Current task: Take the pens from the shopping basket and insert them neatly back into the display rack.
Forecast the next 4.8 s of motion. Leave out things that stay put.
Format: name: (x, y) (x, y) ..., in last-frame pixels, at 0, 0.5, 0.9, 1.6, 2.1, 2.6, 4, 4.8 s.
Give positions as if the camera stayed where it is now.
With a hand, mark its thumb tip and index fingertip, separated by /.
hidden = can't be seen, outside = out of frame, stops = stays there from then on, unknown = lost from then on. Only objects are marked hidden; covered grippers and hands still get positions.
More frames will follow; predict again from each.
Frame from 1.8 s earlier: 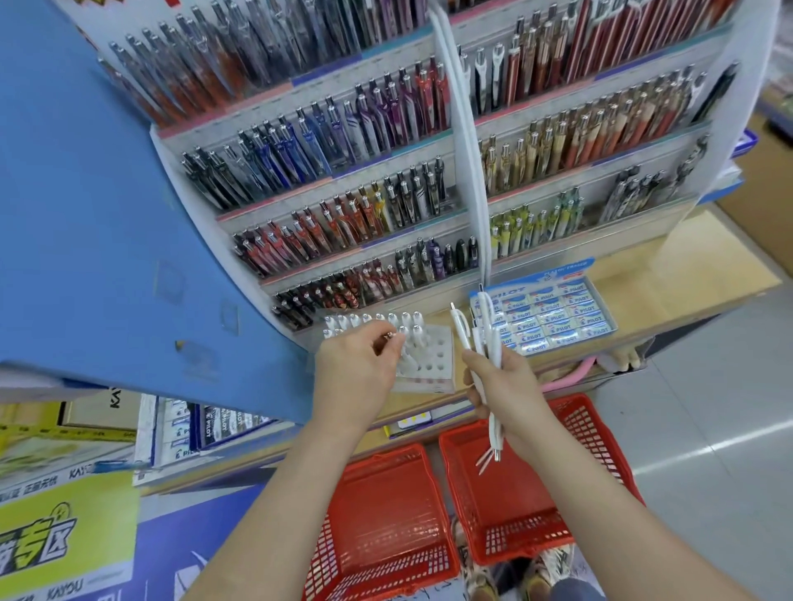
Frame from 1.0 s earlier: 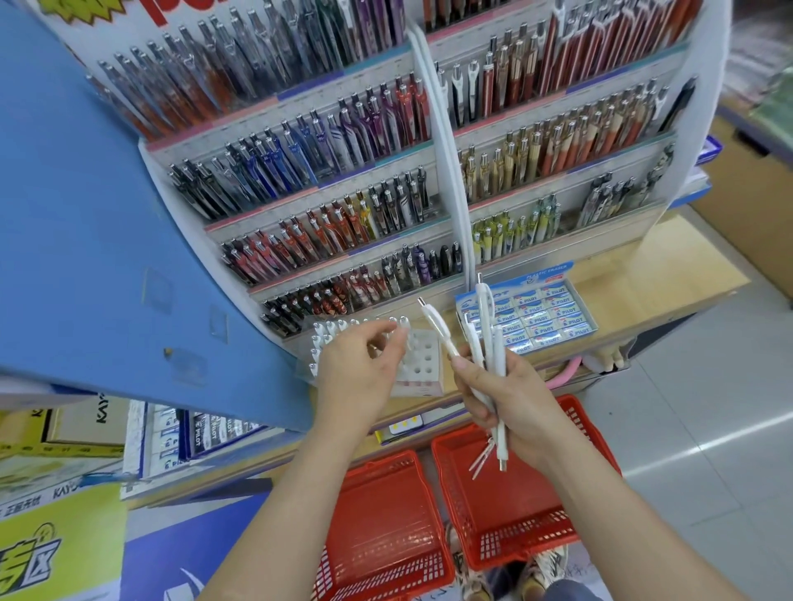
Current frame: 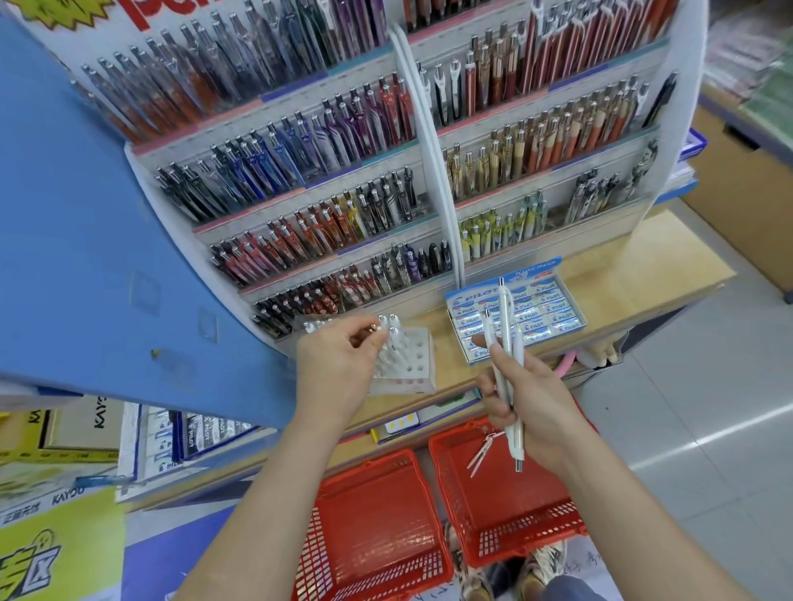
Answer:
white pen: hidden hidden (473, 339) (445, 354) (447, 328) (386, 311) hidden hidden
white pen: hidden hidden hidden hidden (495, 311) (501, 326) (452, 335) (405, 322)
white pen: (517, 390) (512, 395) (509, 401) (495, 386) (519, 380) (530, 385) (513, 381) (510, 368)
left hand: (385, 328)/(386, 327) (396, 331)/(398, 328) (402, 335)/(398, 336) (426, 315)/(424, 323) (399, 310)/(403, 302) (390, 290)/(390, 297) (425, 302)/(427, 294) (380, 291)/(383, 291)
right hand: (488, 345)/(471, 347) (480, 350)/(462, 349) (476, 357)/(454, 359) (447, 376)/(442, 380) (485, 326)/(490, 342) (500, 339)/(479, 326) (470, 351)/(444, 354) (497, 349)/(487, 334)

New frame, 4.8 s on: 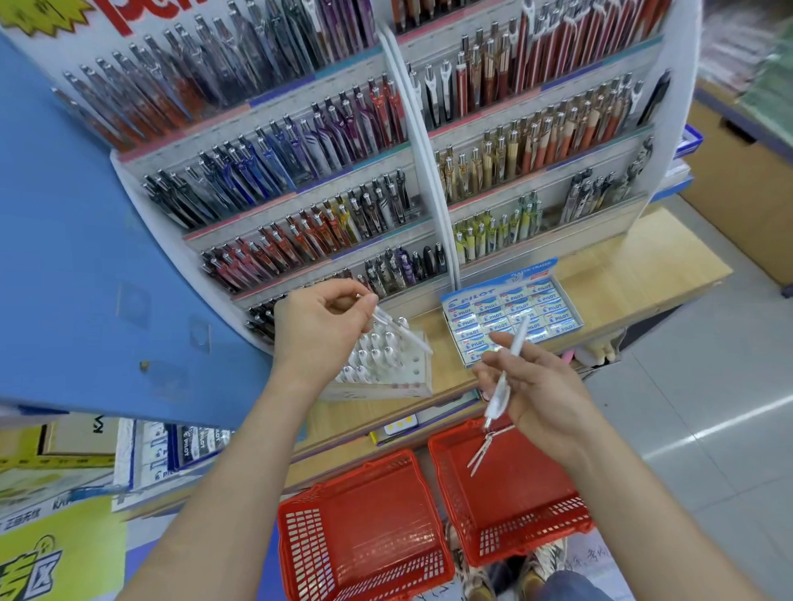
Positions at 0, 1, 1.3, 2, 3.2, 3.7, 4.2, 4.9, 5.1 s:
white pen: (506, 372) (505, 372) (499, 364) (455, 351) (397, 338) (400, 346) hidden hidden hidden
left hand: (373, 297)/(376, 298) (410, 327)/(406, 324) (413, 331)/(403, 326) (415, 358)/(422, 343) (408, 333)/(402, 341) (418, 344)/(398, 343) (462, 469)/(474, 460) (487, 479)/(482, 459) (483, 460)/(477, 448)
right hand: (492, 354)/(482, 338) (494, 354)/(472, 355) (493, 348)/(473, 342) (489, 339)/(498, 336) (422, 378)/(424, 376) (434, 380)/(432, 374) (584, 477)/(574, 466) (520, 462)/(509, 440) (506, 447)/(495, 429)

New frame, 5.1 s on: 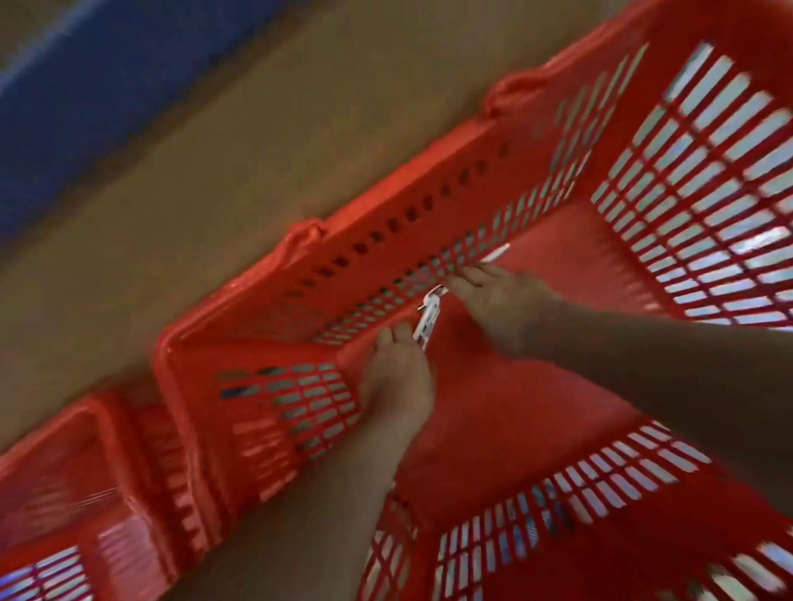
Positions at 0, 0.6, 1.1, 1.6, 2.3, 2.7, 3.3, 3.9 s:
white pen: (423, 323) (477, 308) hidden hidden hidden hidden hidden hidden
white pen: (430, 325) (539, 324) hidden hidden hidden hidden hidden hidden
white pen: (478, 265) (582, 328) hidden hidden hidden hidden hidden hidden
left hand: (426, 358)/(407, 331) (550, 411)/(557, 400) unknown
right hand: (477, 310)/(443, 269) (492, 328)/(482, 363) unknown

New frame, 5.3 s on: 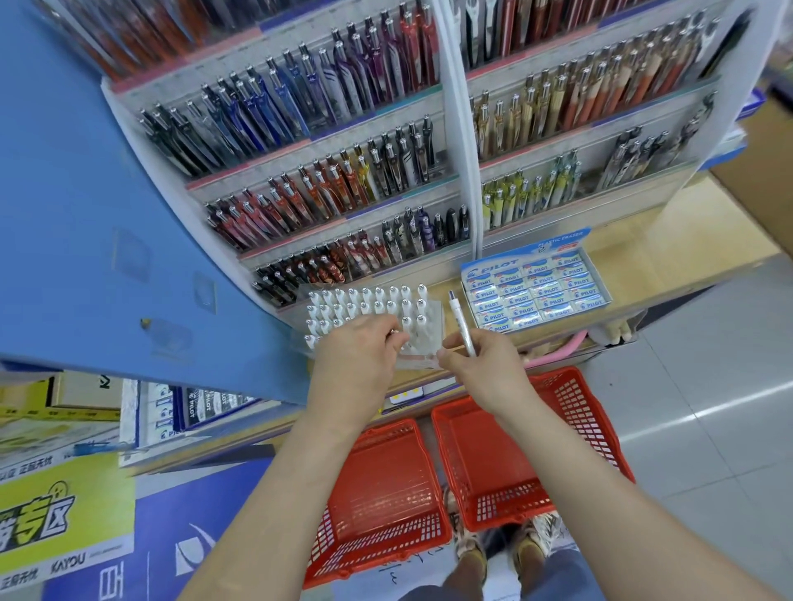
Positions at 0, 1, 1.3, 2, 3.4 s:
white pen: (462, 327) (436, 327) (435, 339) (406, 323) hidden
left hand: (404, 330)/(398, 337) (419, 304)/(421, 302) (413, 316)/(415, 310) (413, 314)/(405, 315) (319, 323)/(302, 302)
right hand: (436, 350)/(444, 350) (448, 346)/(429, 350) (447, 360)/(435, 339) (445, 347)/(438, 354) (445, 325)/(441, 325)

